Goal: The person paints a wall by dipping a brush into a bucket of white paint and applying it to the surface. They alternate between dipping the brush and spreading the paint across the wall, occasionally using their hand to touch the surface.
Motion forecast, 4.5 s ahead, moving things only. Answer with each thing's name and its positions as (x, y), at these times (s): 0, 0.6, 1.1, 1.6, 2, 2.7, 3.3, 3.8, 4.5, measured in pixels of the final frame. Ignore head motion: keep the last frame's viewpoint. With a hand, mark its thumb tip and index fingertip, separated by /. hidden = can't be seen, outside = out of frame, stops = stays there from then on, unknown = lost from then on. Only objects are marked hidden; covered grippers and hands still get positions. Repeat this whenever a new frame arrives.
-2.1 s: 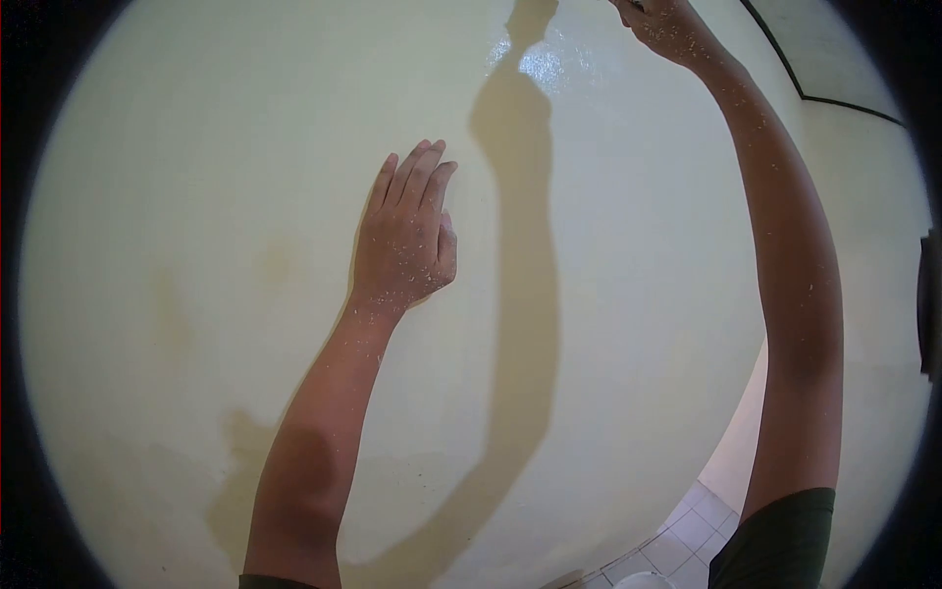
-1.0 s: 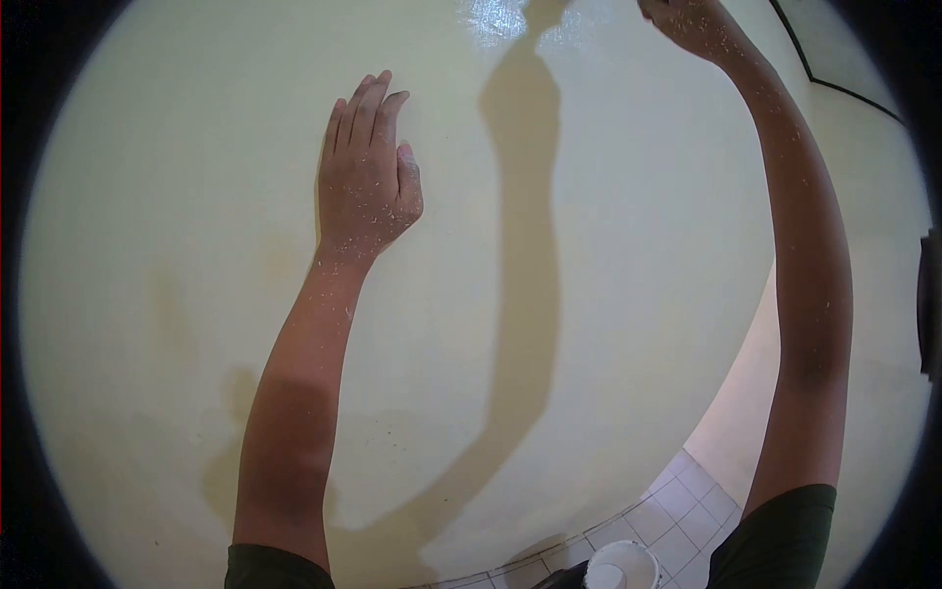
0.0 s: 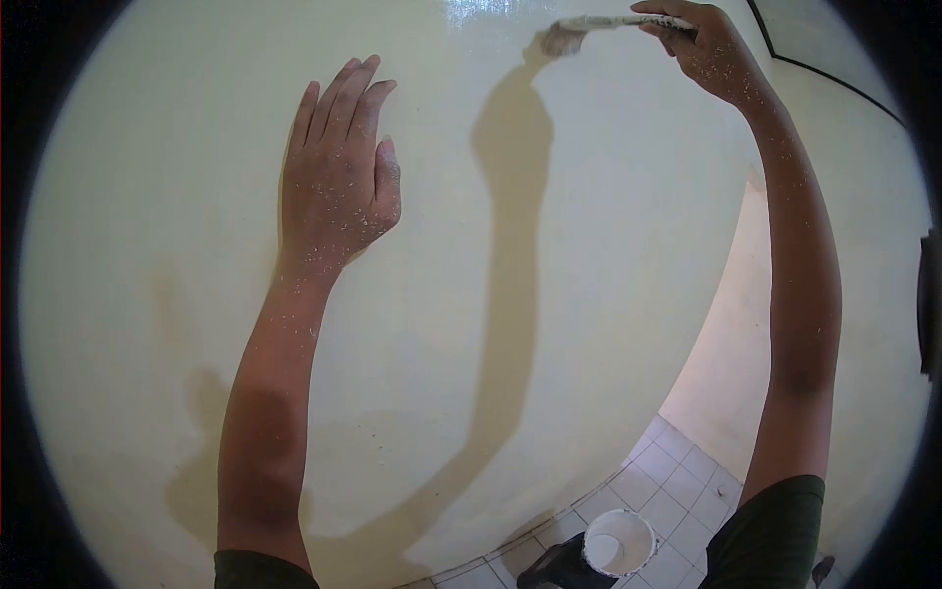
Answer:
paint-covered flat paintbrush: (601, 22) (583, 175) (562, 152) outside outside (598, 52) (610, 29) (641, 100) (592, 84)
left hand: (374, 141)/(384, 86) (369, 139)/(384, 83) (366, 143)/(376, 90) (365, 147)/(375, 92) (366, 146)/(382, 91) (361, 139)/(363, 76) (383, 156)/(385, 96) (385, 145)/(375, 96) (357, 138)/(363, 96)
right hand: (652, 26)/(638, 14) (623, 182)/(613, 171) (616, 135)/(600, 116) outside (589, 8)/outside (632, 35)/(617, 29) (635, 50)/(622, 39) (665, 109)/(655, 102) (632, 83)/(635, 70)

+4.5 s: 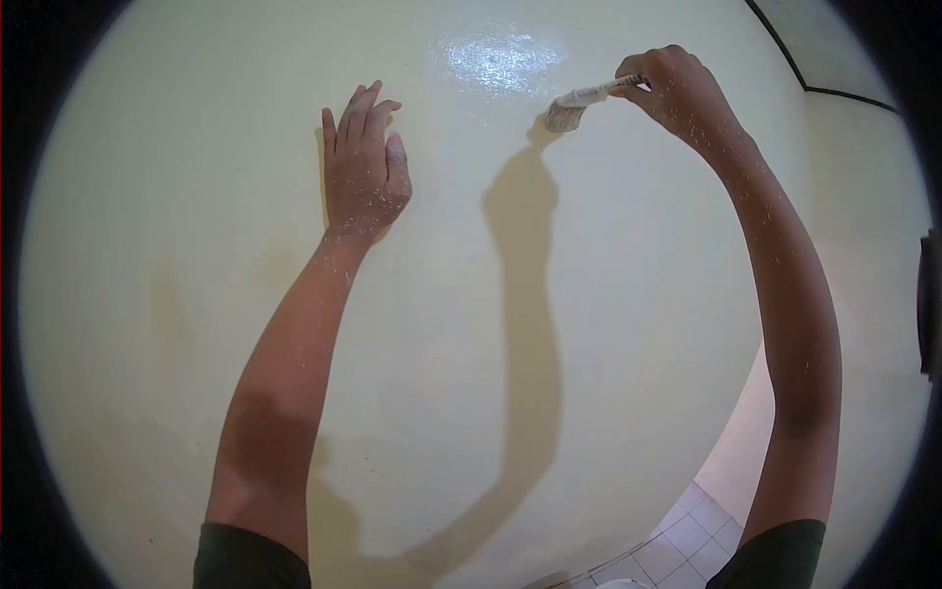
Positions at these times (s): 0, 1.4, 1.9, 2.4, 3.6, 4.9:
paint-covered flat paintbrush: (589, 94) (580, 125) (589, 126) (583, 30) (598, 108) outside
right hand: (622, 87)/(625, 77) (610, 127)/(607, 118) (620, 112)/(620, 99) (613, 22)/(610, 15) (625, 113)/(615, 104) (528, 4)/(537, 2)

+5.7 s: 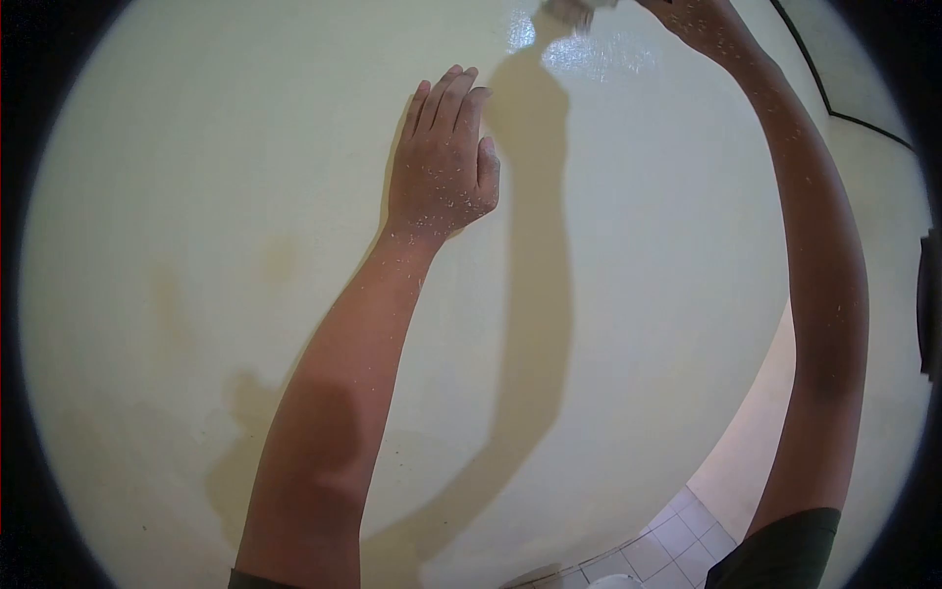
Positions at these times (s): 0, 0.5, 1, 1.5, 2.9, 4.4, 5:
paint-covered flat paintbrush: (596, 4) (604, 65) (614, 131) (615, 10) outside outside (619, 114)
left hand: (477, 138)/(483, 90) (484, 126)/(494, 74) (481, 125)/(487, 81) (487, 128)/(495, 81) (489, 127)/(496, 79) (491, 121)/(494, 77) (496, 127)/(505, 85)
right hand: outside (632, 66)/(635, 71) (643, 116)/(642, 105) (633, 4)/(633, 5) outside outside (654, 157)/(644, 135)

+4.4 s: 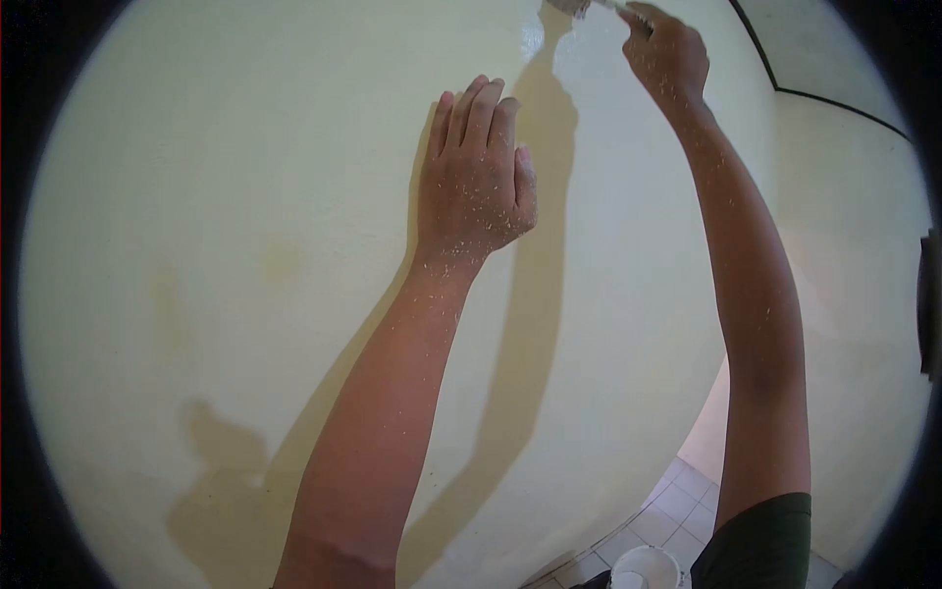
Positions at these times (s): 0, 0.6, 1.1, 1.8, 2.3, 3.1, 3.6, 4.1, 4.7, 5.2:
paint-covered flat paintbrush: (603, 4) (617, 136) (643, 128) (658, 56) (699, 165) (714, 48) (702, 144) (675, 435) (689, 554) (671, 575)
left hand: (511, 151)/(514, 106) (511, 155)/(518, 112) (511, 154)/(520, 108) (509, 153)/(521, 104) (509, 154)/(523, 106) (506, 154)/(519, 105) (520, 148)/(527, 102) (631, 453)/(644, 416) (674, 576)/(676, 572) (675, 575)/(678, 565)
right hand: (635, 20)/(634, 9) (651, 176)/(639, 154) (688, 124)/(682, 109) (689, 76)/(677, 63) (739, 162)/(725, 157) (711, 54)/(710, 36) (732, 153)/(721, 142) (699, 441)/(689, 430) (703, 553)/(693, 560) (678, 577)/(673, 581)

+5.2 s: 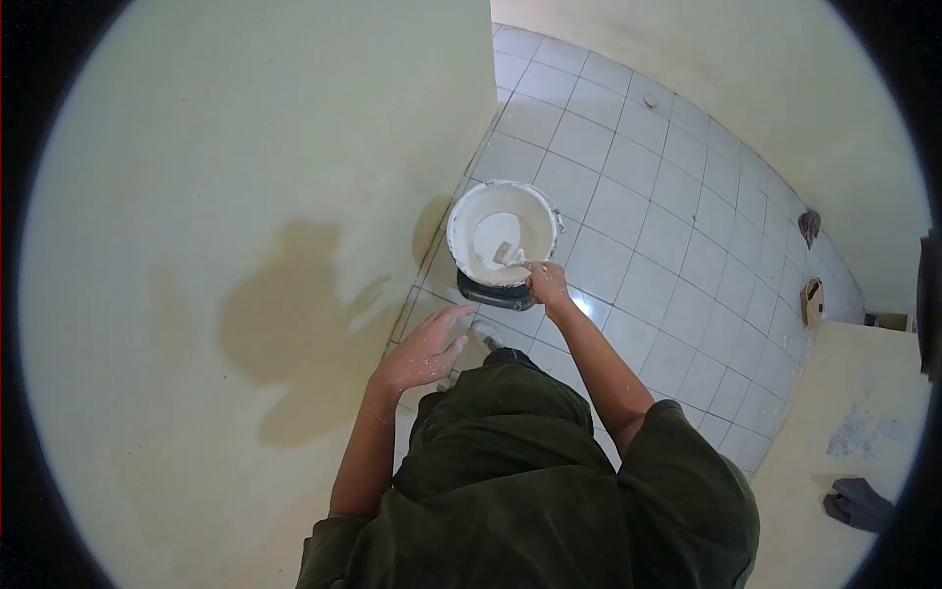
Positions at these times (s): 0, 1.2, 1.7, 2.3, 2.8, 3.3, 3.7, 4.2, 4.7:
left hand: (462, 342)/(470, 311) (461, 339)/(462, 302) (460, 339)/(463, 301) (452, 352)/(452, 315) (456, 346)/(451, 309) (468, 345)/(466, 308) (484, 349)/(485, 315) (490, 357)/(490, 321) (494, 338)/(496, 301)
right hand: (529, 262)/(526, 269) (503, 253)/(501, 257) (500, 263)/(498, 266) (501, 274)/(500, 285) (510, 273)/(511, 287) (514, 267)/(511, 281) (520, 275)/(517, 289) (525, 281)/(522, 295) (525, 284)/(521, 299)

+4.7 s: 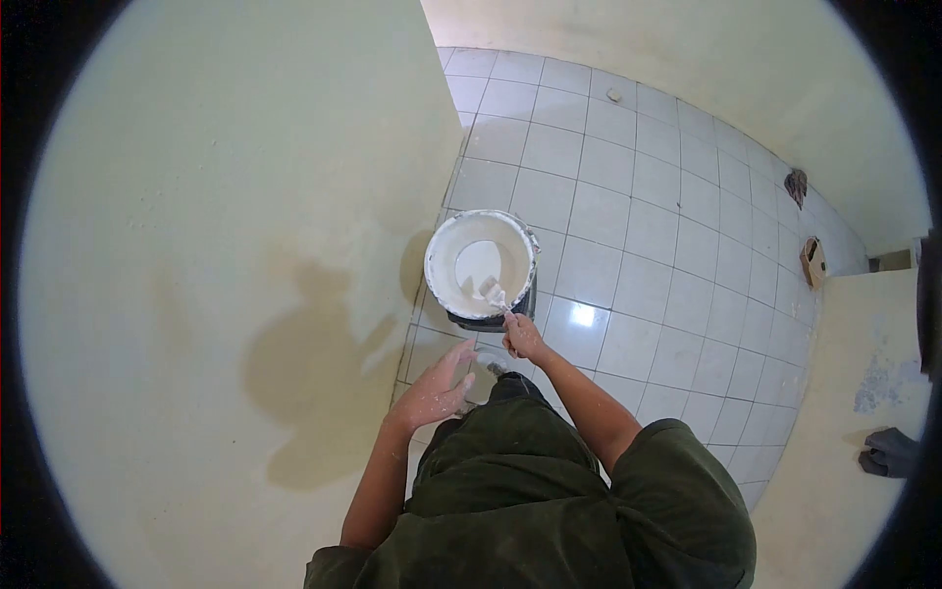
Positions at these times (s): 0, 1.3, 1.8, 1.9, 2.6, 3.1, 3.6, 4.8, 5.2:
paint-covered flat paintbrush: (499, 300) (379, 276) (283, 358) (275, 398) (341, 534) (303, 480) (244, 461) (224, 472) (248, 449)
left hand: (471, 379)/(469, 341) (405, 385)/(396, 339) (337, 441)/(317, 406) (331, 464)/(315, 432) outside/(362, 575) (330, 577)/(305, 560) (253, 546)/(237, 532) unknown
right hand: (506, 312)/(505, 328) (418, 319)/(414, 337) (333, 397)/(335, 406) (327, 434)/(330, 442) (376, 563)/(365, 555) (327, 501)/(340, 505) (259, 476)/(282, 485) (235, 490)/(268, 491) (254, 463)/(291, 466)

